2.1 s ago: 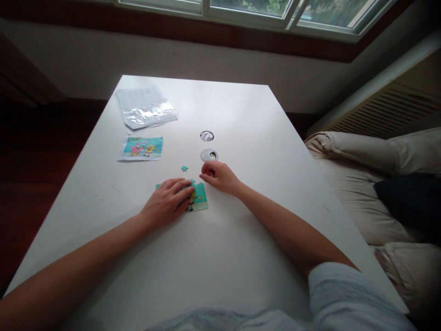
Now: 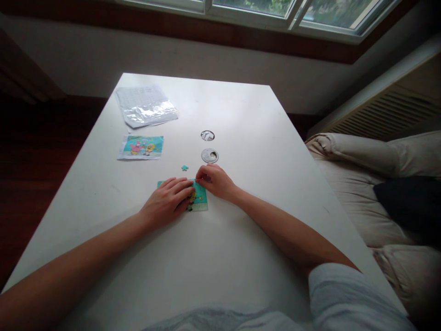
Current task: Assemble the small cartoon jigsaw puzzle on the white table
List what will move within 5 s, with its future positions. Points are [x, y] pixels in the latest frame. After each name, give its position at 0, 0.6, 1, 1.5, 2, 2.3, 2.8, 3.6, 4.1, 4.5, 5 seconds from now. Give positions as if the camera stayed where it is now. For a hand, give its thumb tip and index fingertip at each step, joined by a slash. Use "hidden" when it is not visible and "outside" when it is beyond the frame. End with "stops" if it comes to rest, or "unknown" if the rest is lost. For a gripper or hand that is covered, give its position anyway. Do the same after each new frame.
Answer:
small cartoon jigsaw puzzle: [182, 197] [182, 197] [182, 197] [182, 197] [182, 197] [182, 197] [182, 197] [182, 197] [182, 197] [173, 199] [189, 189]
teal jigsaw piece: [185, 168] [185, 168] [185, 168] [185, 168] [184, 167] [192, 171] [195, 179] [196, 181] hidden hidden hidden
left hand: [188, 200]/[197, 191] [189, 200]/[197, 192] [190, 201]/[198, 192] [188, 201]/[196, 192] [184, 196]/[189, 190] [184, 197]/[189, 191] [186, 196]/[189, 191] [186, 197]/[190, 192] [186, 197]/[189, 192] [158, 168]/[164, 169] [157, 171]/[160, 170]
right hand: [199, 180]/[199, 181] [198, 181]/[199, 180] [202, 176]/[202, 178] [199, 175]/[197, 176] [186, 169]/[183, 166] [194, 170]/[193, 169] [197, 178]/[197, 178] [196, 179]/[198, 180] [198, 182]/[198, 183] [183, 206]/[178, 191] [202, 201]/[191, 188]

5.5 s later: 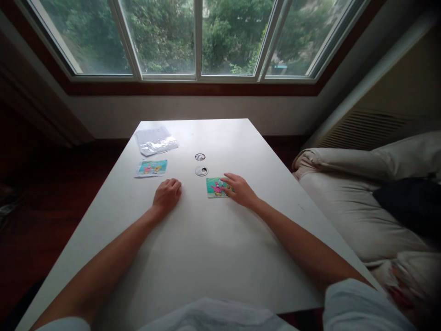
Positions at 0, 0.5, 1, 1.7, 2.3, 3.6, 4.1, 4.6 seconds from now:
small cartoon jigsaw puzzle: [223, 188] [222, 189] [224, 188] [227, 173] [228, 169] [233, 164] stops
left hand: [179, 188]/[182, 188] [183, 201]/[188, 193] [186, 204]/[191, 194] [171, 189]/[172, 181] [178, 181]/[178, 172] [193, 193]/[194, 179] stops
right hand: [223, 187]/[220, 179] [207, 192]/[211, 179] [209, 196]/[214, 182] [213, 176]/[218, 166] [214, 174]/[219, 165] [206, 182]/[207, 173] [207, 184]/[207, 174] [202, 192]/[202, 176]

